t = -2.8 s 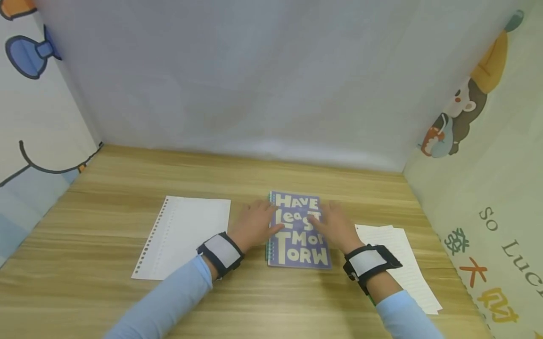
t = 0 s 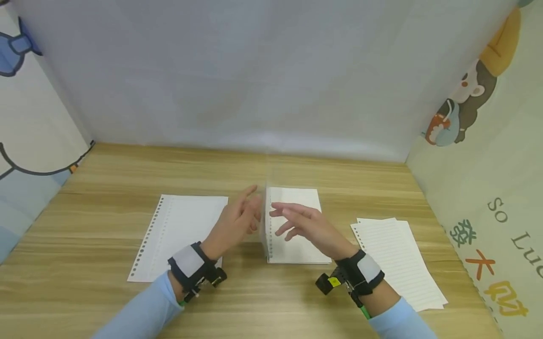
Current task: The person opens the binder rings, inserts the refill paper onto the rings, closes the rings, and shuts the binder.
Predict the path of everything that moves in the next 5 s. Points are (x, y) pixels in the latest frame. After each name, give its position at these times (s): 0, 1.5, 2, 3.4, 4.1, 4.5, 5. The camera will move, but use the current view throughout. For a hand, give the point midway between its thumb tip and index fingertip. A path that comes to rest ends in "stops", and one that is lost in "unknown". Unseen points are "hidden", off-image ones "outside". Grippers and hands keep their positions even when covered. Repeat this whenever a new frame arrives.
left hand: (256, 190) (230, 230) (260, 203) (280, 193) stops
right hand: (275, 208) (307, 238) (299, 201) (284, 194) stops

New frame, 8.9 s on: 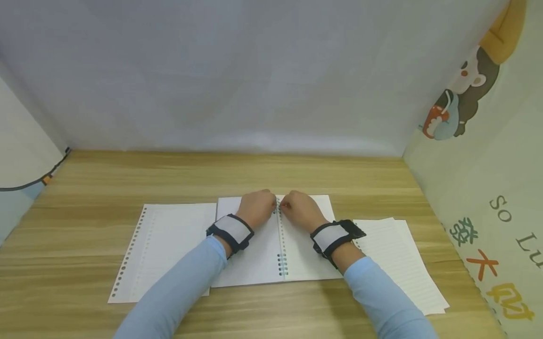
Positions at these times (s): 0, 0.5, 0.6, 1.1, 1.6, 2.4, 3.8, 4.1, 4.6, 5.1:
left hand: (269, 204) (268, 205) (268, 205) (268, 206) (269, 206) (267, 208) (273, 248) (274, 247) (276, 252) (275, 253)
right hand: (278, 204) (276, 205) (276, 205) (277, 208) (276, 208) (277, 208) (279, 247) (280, 248) stops

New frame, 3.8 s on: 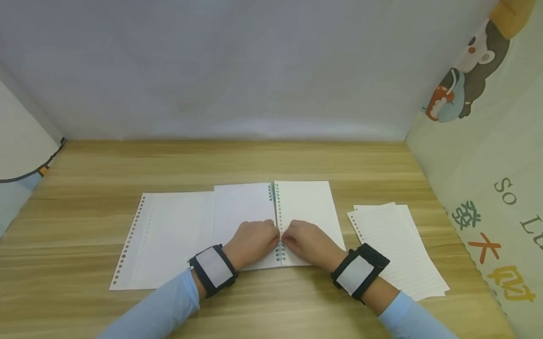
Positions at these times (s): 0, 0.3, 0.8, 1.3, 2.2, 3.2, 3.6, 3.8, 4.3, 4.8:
left hand: (273, 236) (274, 235) (276, 240) (275, 241) (275, 249) (273, 253) (272, 253) (270, 253) (268, 254) (284, 239)
right hand: (279, 235) (280, 236) (278, 239) (280, 240) (279, 248) (280, 253) (280, 253) (282, 253) (286, 252) (313, 239)

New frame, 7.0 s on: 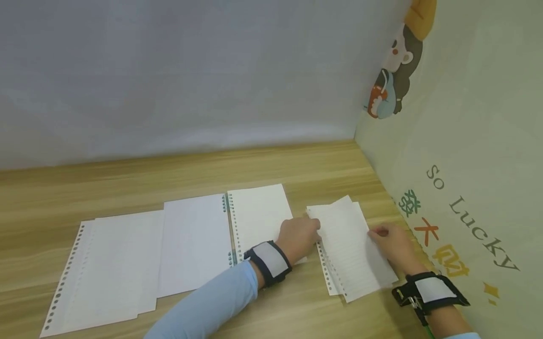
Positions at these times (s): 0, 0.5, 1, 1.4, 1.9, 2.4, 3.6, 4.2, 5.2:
lined refill sheet: (351, 247) (346, 237) (340, 232) (335, 228) (319, 228) (304, 227) (269, 226) (262, 227) (263, 228)
left hand: (312, 232) (308, 220) (298, 212) (296, 224) (283, 222) (268, 221) (235, 222) (229, 223) (227, 204)
right hand: (363, 229) (360, 223) (358, 221) (351, 218) (341, 217) (327, 215) (294, 213) (286, 213) (285, 213)

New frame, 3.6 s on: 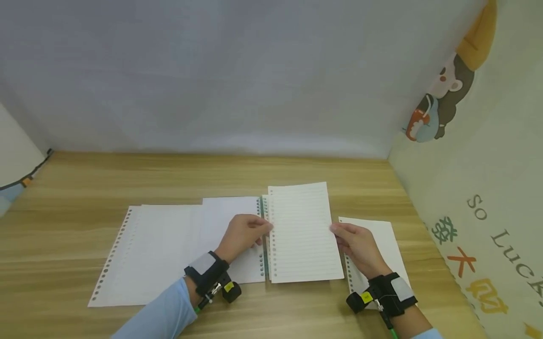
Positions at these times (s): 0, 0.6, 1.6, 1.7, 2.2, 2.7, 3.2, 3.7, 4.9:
left hand: (267, 224) (261, 224) (260, 205) (261, 207) (261, 206) (261, 208) (264, 235) (268, 254) (268, 254)
right hand: (325, 223) (316, 222) (314, 222) (315, 223) (315, 221) (315, 222) (317, 227) (319, 229) (289, 251)

